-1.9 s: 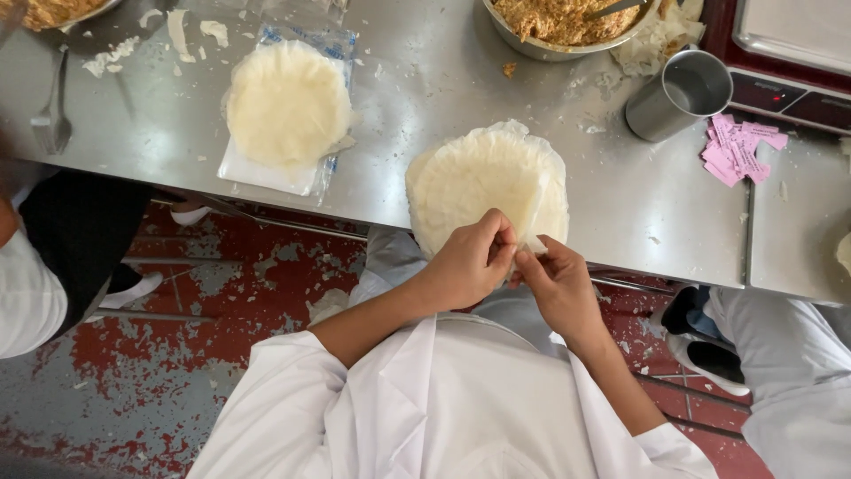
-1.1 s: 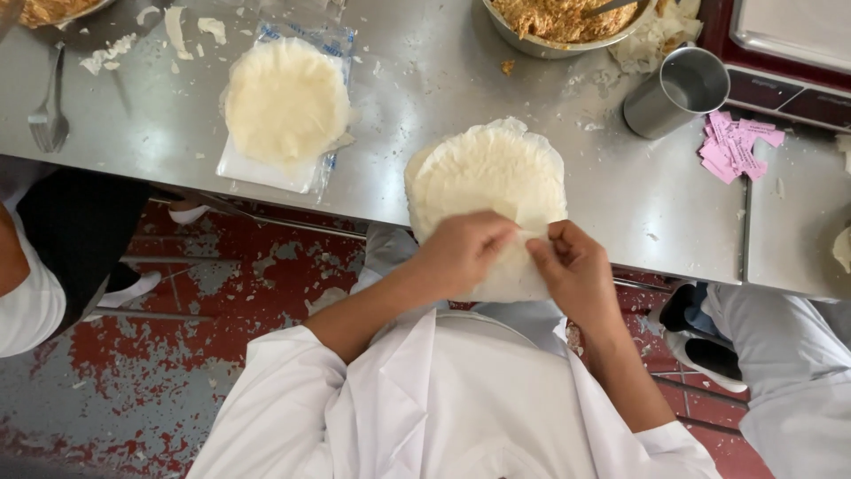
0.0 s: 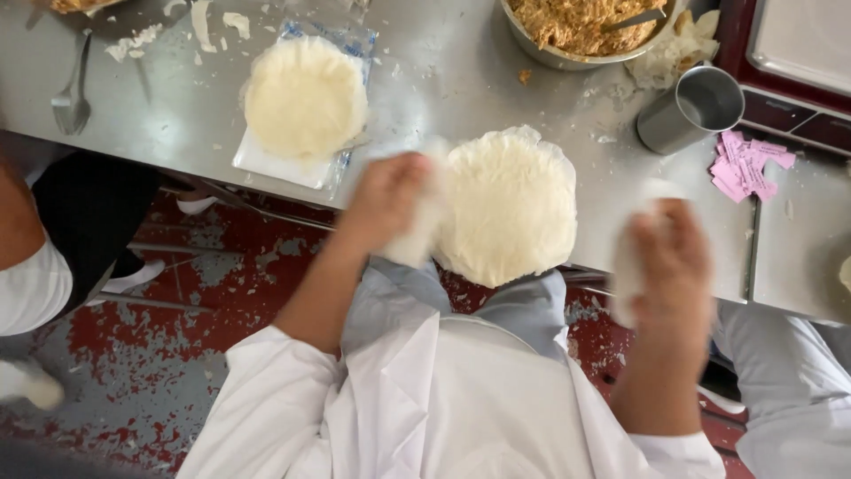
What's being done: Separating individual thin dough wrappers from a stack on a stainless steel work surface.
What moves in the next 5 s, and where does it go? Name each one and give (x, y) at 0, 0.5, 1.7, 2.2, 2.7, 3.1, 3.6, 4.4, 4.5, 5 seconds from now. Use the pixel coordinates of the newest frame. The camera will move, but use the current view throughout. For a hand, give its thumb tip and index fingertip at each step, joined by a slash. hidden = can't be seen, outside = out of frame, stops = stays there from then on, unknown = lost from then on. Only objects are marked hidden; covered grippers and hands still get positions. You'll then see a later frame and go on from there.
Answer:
thin round dough wrapper: (419, 216) (466, 140) (292, 106) stops
thin round dough wrapper: hidden (500, 234) (501, 196) (503, 212) stops
left hand: (425, 160)/(415, 193) (433, 124)/(445, 128) (531, 246)/(529, 240) (496, 260)/(509, 265) (452, 271)/(436, 200) (493, 314)/(498, 237) (497, 314)/(507, 277) (471, 312)/(479, 248) (418, 276)/(406, 195) (380, 333)/(387, 283)
right hand: (641, 218)/(646, 216) (576, 241)/(553, 212) (553, 238)/(538, 244) (605, 246)/(604, 236) (637, 227)/(630, 222) (633, 232)/(626, 225) (634, 232)/(626, 226) (635, 231)/(627, 226) (632, 230)/(625, 225) (613, 214)/(615, 206)

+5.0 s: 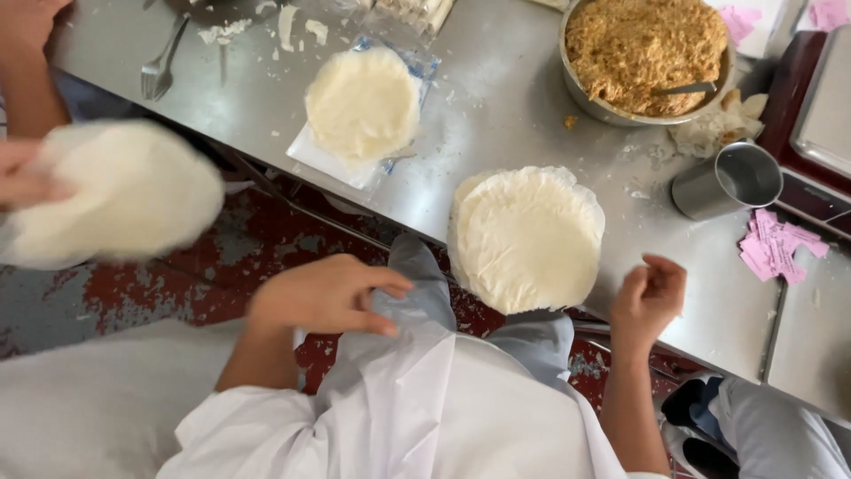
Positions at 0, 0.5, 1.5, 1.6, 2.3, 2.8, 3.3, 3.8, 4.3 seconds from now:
thin round dough wrapper: (529, 239) (529, 239) (529, 239) (529, 239) (549, 231) (566, 268) (485, 184) (395, 90) (401, 103)
thin round dough wrapper: hidden hidden hidden hidden hidden hidden (549, 249) (525, 244) (529, 243)
left hand: (398, 331)/(412, 287) (357, 182)/(304, 139) (341, 83)/(312, 36) (339, 110)/(304, 64) (568, 270)/(570, 270) (553, 257)/(549, 251) (439, 134)/(431, 138) (366, 15)/(351, 50) (526, 266)/(531, 244)
right hand: (642, 269)/(645, 262) (486, 212)/(489, 173) (600, 286)/(594, 274) (613, 288)/(609, 280) (591, 286)/(583, 281) (580, 276)/(591, 271) (597, 260)/(598, 277) (569, 268)/(566, 270) (574, 290)/(569, 290)

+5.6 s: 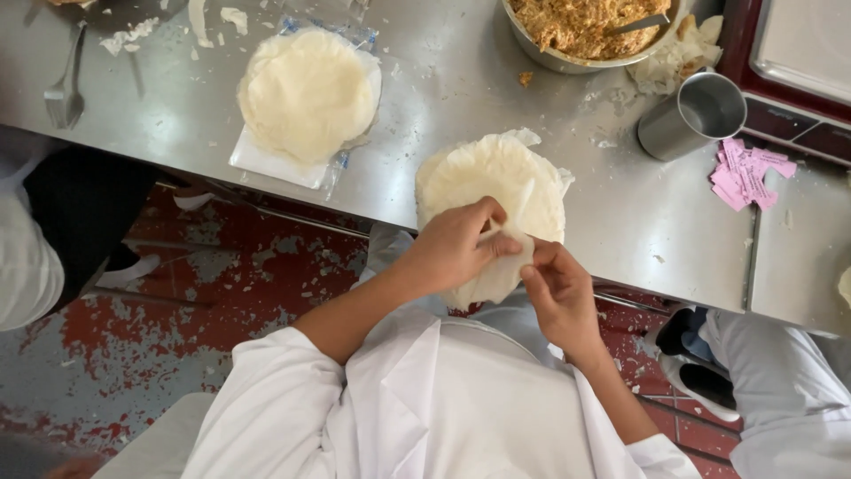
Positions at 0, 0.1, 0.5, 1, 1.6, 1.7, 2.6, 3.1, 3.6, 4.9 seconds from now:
thin round dough wrapper: (499, 233) (500, 222) (487, 231) (294, 135) (312, 95) stops
thin round dough wrapper: hidden hidden hidden (497, 208) (496, 210) (494, 201) (508, 227) (501, 227) (517, 249) (488, 225)
left hand: (520, 245)/(499, 223) (488, 207)/(476, 209) (483, 194)/(473, 199) (292, 60)/(280, 106) (434, 160)/(441, 173) (527, 277)/(520, 238) (512, 229)/(503, 227) (531, 254)/(538, 258) (506, 218)/(495, 225) (477, 207)/(467, 224)
right hand: (523, 267)/(525, 273) (544, 280)/(546, 286) (525, 209)/(525, 212) (533, 199)/(543, 213) (564, 256)/(552, 250) (559, 258)/(548, 251) (564, 254)/(562, 260) (538, 263)/(569, 234) (579, 252)/(582, 232) (528, 247)/(497, 211)

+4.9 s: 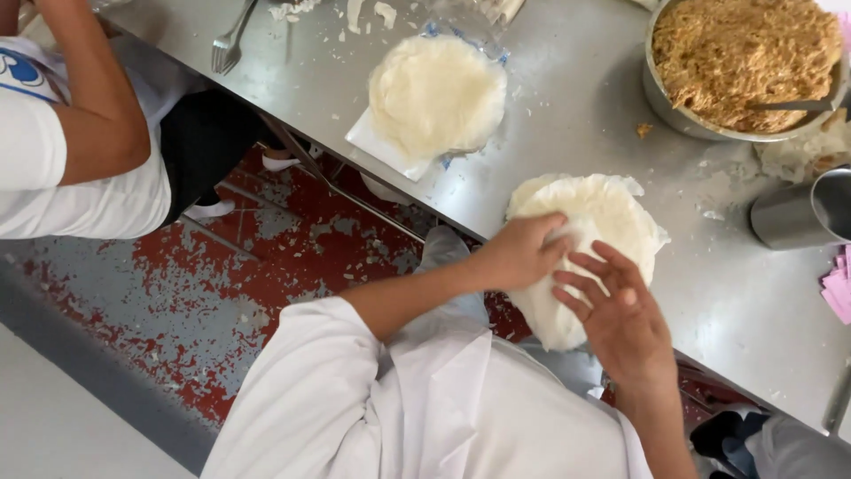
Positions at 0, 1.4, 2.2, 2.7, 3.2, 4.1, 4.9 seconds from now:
thin round dough wrapper: (572, 259) (585, 243) (585, 243) (586, 242) (581, 247) (583, 250) (582, 276)
left hand: (573, 238)/(558, 252) (585, 324)/(594, 291) (584, 335)/(592, 295) (620, 272)/(590, 287) (608, 286)/(593, 294) (607, 284)/(604, 278) (581, 258)/(578, 277)
right hand: (625, 292)/(594, 248) (697, 324)/(689, 315) (636, 319)/(627, 318) (654, 289)/(645, 289) (619, 304)/(615, 316) (595, 285)/(623, 287) (610, 288)/(607, 304)

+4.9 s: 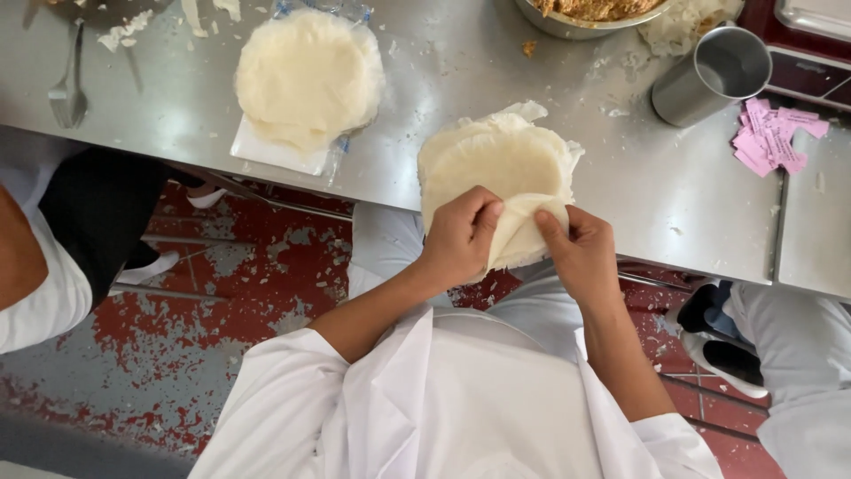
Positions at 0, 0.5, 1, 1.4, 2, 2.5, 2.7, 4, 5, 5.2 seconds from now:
thin round dough wrapper: (512, 213) (505, 219) (507, 228) (785, 300) hidden hidden hidden hidden hidden hidden
thin round dough wrapper: hidden hidden (473, 223) (497, 181) (495, 174) (506, 190) (510, 188) (314, 53) (308, 74) (308, 74)
left hand: (494, 198)/(500, 217) (502, 204)/(491, 203) (505, 193)/(491, 189) (441, 136)/(430, 139) (526, 224)/(533, 207) (511, 181)/(496, 191) (533, 216)/(527, 196) (250, 22)/(249, 52) (529, 216)/(534, 224) (536, 220)/(537, 229)
right hand: (543, 215)/(545, 231) (528, 227)/(552, 216) (541, 200)/(543, 224) outside/(830, 264) (580, 222)/(561, 216) (578, 232)/(577, 226) (555, 225)/(567, 204) (588, 165)/(587, 156) (543, 235)/(557, 226) (541, 231)/(555, 233)

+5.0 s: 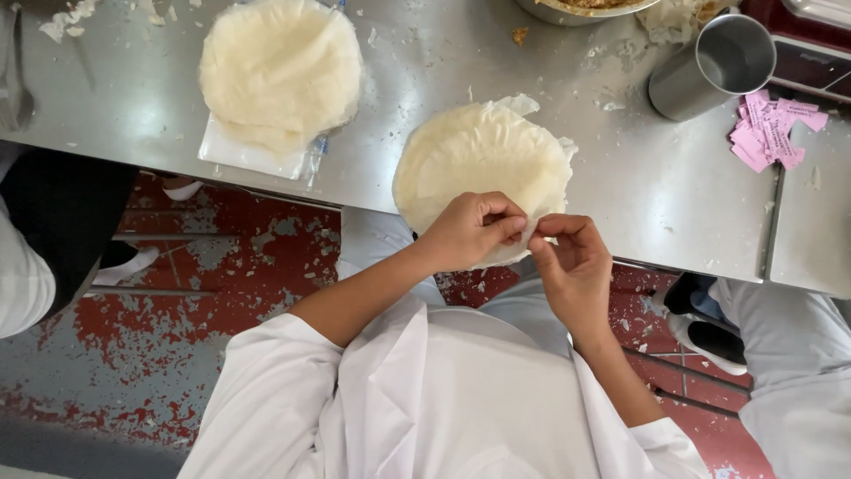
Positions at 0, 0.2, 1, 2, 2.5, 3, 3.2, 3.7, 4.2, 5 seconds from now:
thin round dough wrapper: (484, 180) (482, 177) (486, 181) (512, 248) (461, 177) (524, 208) (470, 131) (279, 71) stops
thin round dough wrapper: hidden hidden hidden (522, 262) (602, 218) hidden hidden hidden hidden hidden
thin round dough wrapper: hidden hidden hidden hidden hidden (464, 162) (464, 162) (473, 178) stops
left hand: (520, 221)/(525, 229) (527, 226)/(529, 235) (505, 208)/(511, 216) (531, 242)/(522, 196) (394, 118)/(413, 141) (528, 207)/(511, 220) (444, 104)/(443, 126) (319, 137)/(324, 138) (407, 181)/(412, 188) (474, 208)/(460, 208)
right hand: (535, 241)/(549, 230) (533, 235)/(547, 236) (555, 226)/(547, 228) (533, 232)/(525, 226) (663, 206)/(647, 216) (555, 220)/(526, 190) (540, 206)/(525, 180) (452, 209)/(453, 213) (471, 200)/(464, 201) (499, 200)/(493, 215)

